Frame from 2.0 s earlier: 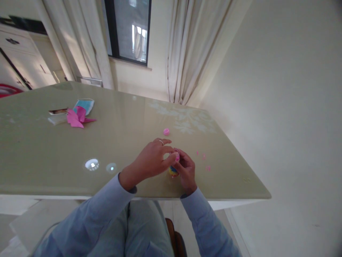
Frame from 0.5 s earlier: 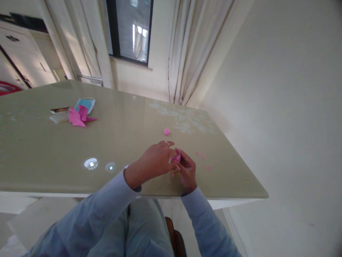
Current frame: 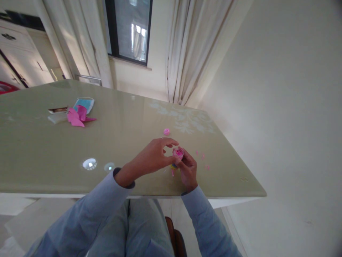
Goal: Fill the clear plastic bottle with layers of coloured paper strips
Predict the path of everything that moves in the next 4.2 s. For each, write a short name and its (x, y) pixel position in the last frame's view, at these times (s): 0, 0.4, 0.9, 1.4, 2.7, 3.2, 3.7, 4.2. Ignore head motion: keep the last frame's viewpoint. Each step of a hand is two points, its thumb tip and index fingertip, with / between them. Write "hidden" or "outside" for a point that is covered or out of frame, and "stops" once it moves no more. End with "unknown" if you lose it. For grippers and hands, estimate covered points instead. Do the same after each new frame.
clear plastic bottle of coloured paper strips: (176, 160) (174, 158) (165, 152) (166, 154) stops
left hand: (178, 158)/(180, 147) (176, 166)/(175, 150) (168, 154)/(166, 148) (169, 158)/(165, 151) stops
right hand: (175, 159)/(177, 148) (174, 161)/(174, 149) (176, 170)/(177, 161) (172, 173)/(169, 174) (206, 166)/(203, 169) (205, 157)/(204, 160) (203, 154)/(200, 154) (202, 156)/(196, 153)

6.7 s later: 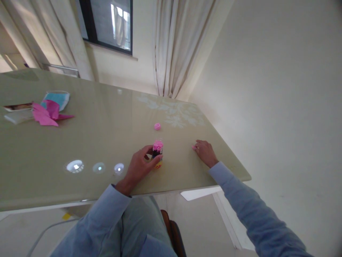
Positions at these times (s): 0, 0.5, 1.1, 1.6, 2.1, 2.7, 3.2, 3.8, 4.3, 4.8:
clear plastic bottle of coloured paper strips: (158, 153) (158, 154) (158, 155) (161, 157) (160, 157) (161, 154) (157, 151) (144, 144) (162, 150) (191, 148)
small pink paper scraps: (194, 148) (196, 147) (174, 144) (171, 150) (170, 151) hidden hidden hidden hidden hidden
left hand: (161, 155)/(157, 149) (161, 156)/(158, 149) (162, 158)/(160, 149) (163, 160)/(163, 150) (163, 160)/(163, 150) (164, 158)/(163, 148) (160, 154)/(159, 146) (148, 146)/(145, 140) (163, 154)/(159, 143) (153, 132)/(150, 121)
right hand: (194, 147)/(194, 149) (194, 145)/(193, 148) (175, 144)/(175, 147) (172, 148)/(171, 150) (169, 151)/(172, 149) (169, 146)/(167, 146) (177, 133)/(173, 132) (174, 142)/(175, 137) (159, 155)/(158, 142) (190, 143)/(190, 141)

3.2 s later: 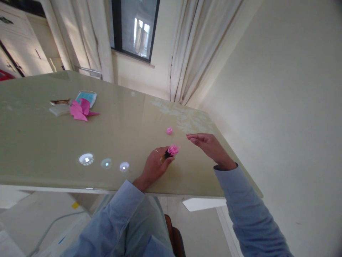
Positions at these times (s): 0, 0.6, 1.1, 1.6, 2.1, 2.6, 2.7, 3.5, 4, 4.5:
clear plastic bottle of coloured paper strips: (169, 153) (158, 146) (174, 154) (201, 155) (202, 154) (200, 155) (200, 156) (194, 159) (196, 163) (197, 165)
pink bottle cap with loop: (169, 131) (169, 131) (169, 131) (169, 131) (171, 130) (199, 145) (199, 145) (190, 146) (200, 152) (202, 152)
left hand: (172, 157)/(172, 149) (162, 148)/(159, 142) (175, 158)/(172, 146) (165, 135)/(163, 125) (172, 130)/(171, 126) (199, 147)/(196, 139) (200, 148)/(196, 141) (186, 142)/(186, 142) (199, 152)/(197, 148) (200, 153)/(199, 149)
right hand: (190, 139)/(186, 137) (184, 147)/(184, 143) (172, 157)/(171, 145) (201, 150)/(200, 148) (200, 151)/(200, 147) (197, 154)/(197, 150) (197, 154)/(196, 151) (191, 159)/(190, 151) (192, 161)/(190, 154) (194, 162)/(192, 159)

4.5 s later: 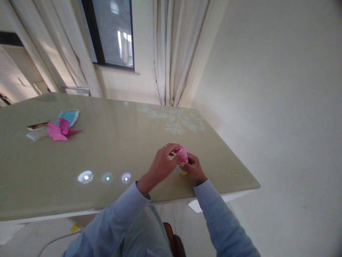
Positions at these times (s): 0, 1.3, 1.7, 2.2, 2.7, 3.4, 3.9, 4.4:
left hand: (182, 153)/(182, 149) (180, 155)/(183, 149) (184, 155)/(181, 151) (181, 153)/(181, 149) (185, 152)/(179, 148) (183, 149)/(179, 142) (182, 148)/(178, 141) (183, 151)/(180, 147)
right hand: (179, 164)/(179, 161) (179, 165)/(177, 160) (178, 166)/(176, 160) (181, 166)/(177, 160) (179, 162)/(178, 156) (182, 155)/(178, 156) (178, 157)/(177, 153) (177, 159)/(176, 150)

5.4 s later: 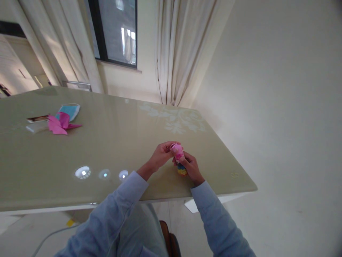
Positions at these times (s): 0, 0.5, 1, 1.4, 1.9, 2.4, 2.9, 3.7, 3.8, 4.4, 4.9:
clear plastic bottle of coloured paper strips: (181, 166) (185, 158) (185, 158) (182, 166) (182, 166) (181, 167) (181, 167) (181, 166) (182, 166) (182, 170) (182, 171)
right hand: (179, 157)/(176, 161) (175, 157)/(178, 150) (176, 156)/(179, 150) (180, 157)/(177, 157) (179, 159)/(176, 156) (178, 159)/(176, 158) (178, 159)/(176, 158) (178, 158)/(176, 157) (179, 158)/(177, 157) (179, 159)/(176, 162) (178, 161)/(175, 161)

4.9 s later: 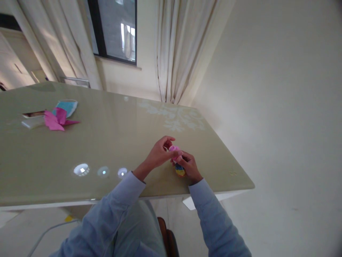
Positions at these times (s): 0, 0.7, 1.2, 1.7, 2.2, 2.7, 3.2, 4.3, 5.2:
clear plastic bottle of coloured paper strips: (180, 168) (179, 168) (179, 169) (180, 170) (176, 165) (175, 160) (176, 166) (194, 143) (191, 136)
pink bottle cap with loop: (175, 151) (174, 151) (175, 152) (176, 152) (172, 150) (173, 144) (178, 147) (198, 135) (195, 127)
left hand: (181, 152)/(175, 141) (180, 152)/(174, 141) (179, 153)/(176, 141) (178, 149)/(176, 155) (178, 142)/(169, 148) (172, 136)/(168, 145) (182, 145)/(178, 145) (143, 152)/(145, 151) (139, 160)/(143, 157)
right hand: (176, 157)/(174, 158) (176, 158)/(173, 160) (177, 158)/(173, 160) (177, 157)/(174, 160) (181, 153)/(170, 154) (178, 160)/(172, 151) (181, 159)/(172, 155) (190, 142)/(194, 139) (185, 136)/(191, 135)

